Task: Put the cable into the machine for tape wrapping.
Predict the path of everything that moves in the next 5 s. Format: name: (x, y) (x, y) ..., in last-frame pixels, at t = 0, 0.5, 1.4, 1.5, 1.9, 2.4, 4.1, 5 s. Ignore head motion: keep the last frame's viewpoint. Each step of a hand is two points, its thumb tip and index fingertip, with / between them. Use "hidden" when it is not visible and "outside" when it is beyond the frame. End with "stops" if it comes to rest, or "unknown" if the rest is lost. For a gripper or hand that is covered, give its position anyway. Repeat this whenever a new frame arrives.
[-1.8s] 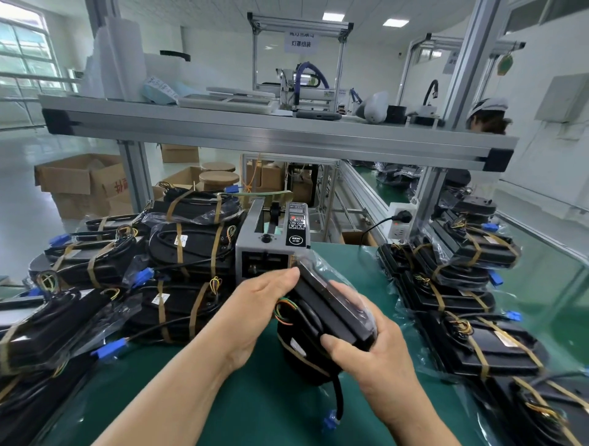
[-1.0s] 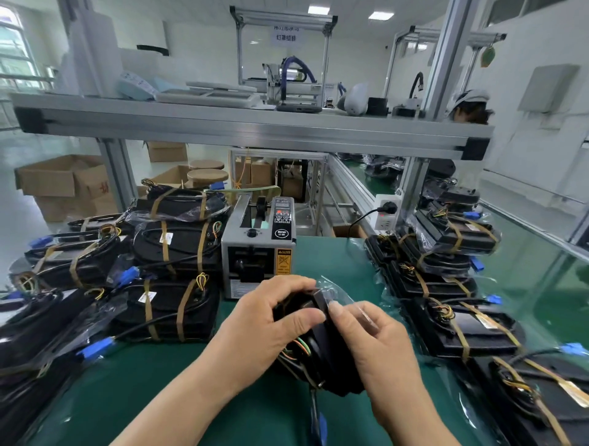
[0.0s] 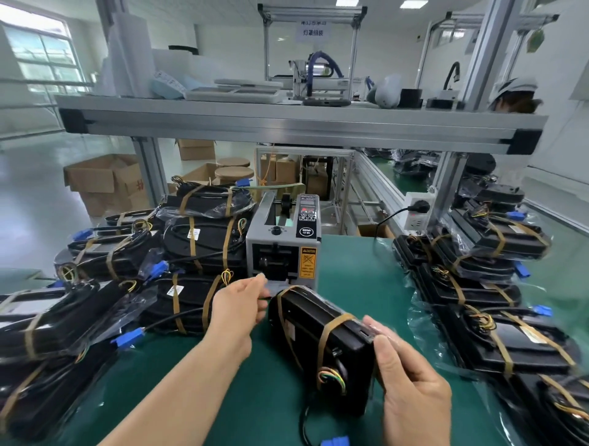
black lamp unit with cable and blue plug: (322, 348) (322, 345) (329, 372) (330, 374) (331, 382) (332, 386) (323, 354) (320, 360)
left hand: (261, 277)/(269, 282) (276, 255)/(274, 258) (345, 347)/(342, 358) (345, 349)/(342, 362) (341, 349)/(337, 361) (352, 353)/(326, 352) (272, 259)/(270, 261) (296, 295)/(301, 305)
right hand: (374, 344)/(371, 322) (367, 349)/(368, 326) (365, 353)/(356, 338) (363, 355)/(356, 342) (361, 360)/(354, 348) (364, 370)/(350, 345) (313, 280)/(324, 295) (304, 286)/(314, 303)

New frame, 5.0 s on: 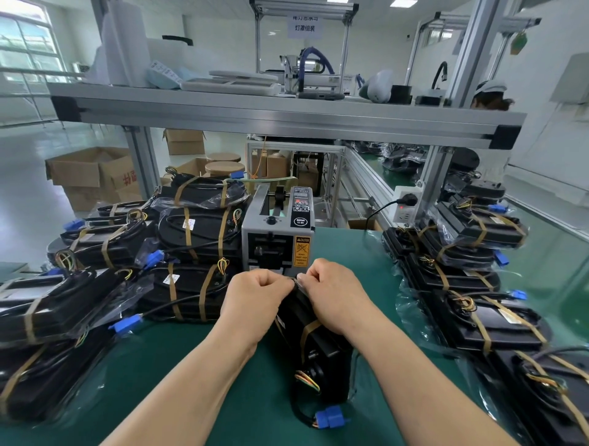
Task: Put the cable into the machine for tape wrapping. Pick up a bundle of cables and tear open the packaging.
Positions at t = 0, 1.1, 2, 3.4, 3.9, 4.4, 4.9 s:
black lamp unit with cable and blue plug: (315, 340) (311, 344) (308, 343) (106, 181) (117, 204) (118, 205) (126, 198)
left hand: (292, 280)/(297, 289) (290, 285)/(287, 292) (275, 277)/(273, 289) (58, 139)/(84, 179) (86, 206)/(93, 212) (71, 193)/(72, 191) (357, 228)/(361, 220)
right hand: (300, 272)/(309, 287) (294, 273)/(303, 287) (271, 277)/(297, 286) (148, 185)/(156, 179) (131, 207)/(153, 190) (168, 216)/(182, 204) (393, 230)/(393, 213)

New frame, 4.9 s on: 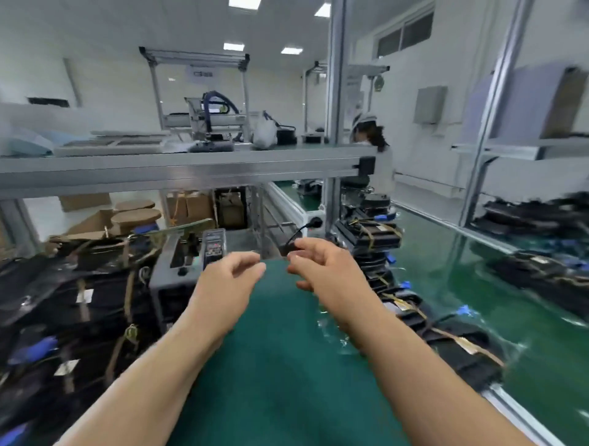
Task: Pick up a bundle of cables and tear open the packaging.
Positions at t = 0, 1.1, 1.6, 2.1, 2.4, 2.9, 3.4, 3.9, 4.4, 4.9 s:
black lamp unit with cable and blue plug: (456, 349) (440, 363) (404, 364) (275, 343) (253, 344) (249, 352) (247, 352) (254, 354) (260, 349) (261, 348)
left hand: (262, 264)/(265, 256) (420, 365)/(424, 372) (399, 368)/(389, 375) (230, 374)/(236, 378) (200, 380)/(214, 384) (189, 374)/(197, 374) (196, 378)/(212, 378) (192, 357)/(199, 353) (184, 303)/(188, 308) (190, 298)/(188, 301)
right hand: (291, 259)/(291, 243) (429, 357)/(411, 332) (379, 376)/(374, 380) (224, 431)/(223, 408) (195, 435)/(190, 402) (227, 321)/(299, 266) (225, 344)/(236, 317) (227, 360)/(240, 303) (225, 354)/(246, 298) (236, 349)/(251, 296)

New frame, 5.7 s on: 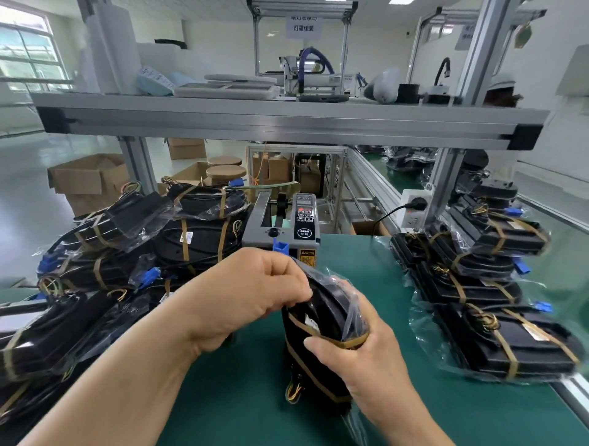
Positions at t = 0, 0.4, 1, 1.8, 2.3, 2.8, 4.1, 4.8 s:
black lamp unit with cable and blue plug: (322, 336) (320, 344) (314, 337) (318, 349) (315, 362) (320, 363) (319, 351) (312, 341)
small piece of black tape: hidden hidden (338, 279) (336, 282) (335, 284) (335, 289) (290, 295) hidden
left hand: (313, 293)/(308, 300) (313, 299)/(311, 305) (337, 266)/(335, 272) (321, 283)/(328, 274) (323, 290)/(321, 281) (331, 294)/(324, 285) (284, 304)/(279, 303) (283, 295)/(278, 296)
right hand: (303, 355)/(320, 288) (299, 359)/(312, 291) (299, 371)/(302, 300) (290, 376)/(303, 296) (335, 290)/(336, 285) (342, 289)/(330, 291) (335, 301)/(338, 292) (301, 367)/(312, 311)

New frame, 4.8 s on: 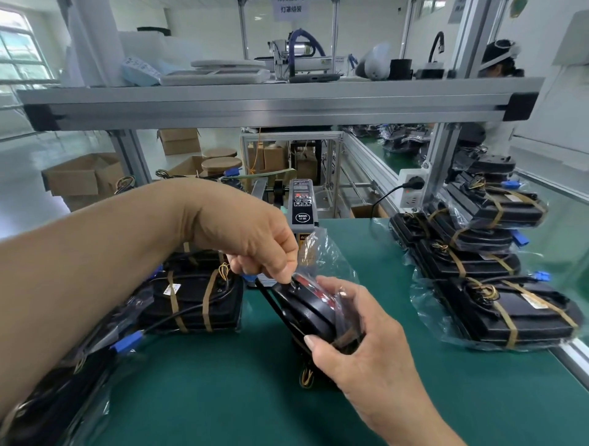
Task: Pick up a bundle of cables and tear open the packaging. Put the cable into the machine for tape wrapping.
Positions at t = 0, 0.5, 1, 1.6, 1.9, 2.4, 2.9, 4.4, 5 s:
black lamp unit with cable and blue plug: (315, 320) (315, 319) (316, 320) (317, 319) (318, 319) (317, 318) (315, 317) (327, 329) (329, 316)
left hand: (283, 277)/(278, 279) (287, 278)/(282, 279) (285, 280)/(282, 279) (285, 280)/(285, 282) (287, 278)/(286, 278) (291, 283)/(288, 280) (318, 284)/(304, 271) (320, 350)/(313, 278) (267, 254)/(273, 262)
right hand: (305, 346)/(313, 291) (305, 347)/(314, 292) (305, 348)/(313, 293) (308, 348)/(314, 291) (308, 348)/(313, 293) (308, 350)/(311, 294) (296, 342)/(305, 280) (350, 352)/(333, 296) (356, 342)/(358, 301)

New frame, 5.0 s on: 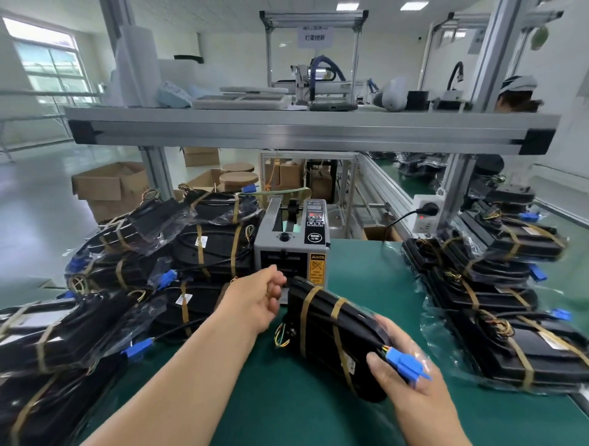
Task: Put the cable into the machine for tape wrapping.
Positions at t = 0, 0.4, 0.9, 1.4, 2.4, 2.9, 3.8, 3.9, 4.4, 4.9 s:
black lamp unit with cable and blue plug: (336, 338) (345, 335) (344, 343) (346, 349) (343, 350) (335, 342) stops
left hand: (278, 271)/(284, 279) (285, 263)/(286, 266) (358, 335)/(355, 345) (344, 323)/(344, 337) (342, 315)/(328, 316) (358, 344)/(331, 321) (286, 262)/(286, 265) (283, 263)/(282, 266) (308, 273)/(303, 282) (307, 277)/(306, 285)
right hand: (362, 368)/(366, 325) (357, 370)/(371, 330) (344, 388)/(356, 336) (340, 390)/(353, 337) (337, 394)/(348, 338) (369, 370)/(352, 299) (308, 310)/(308, 294) stops

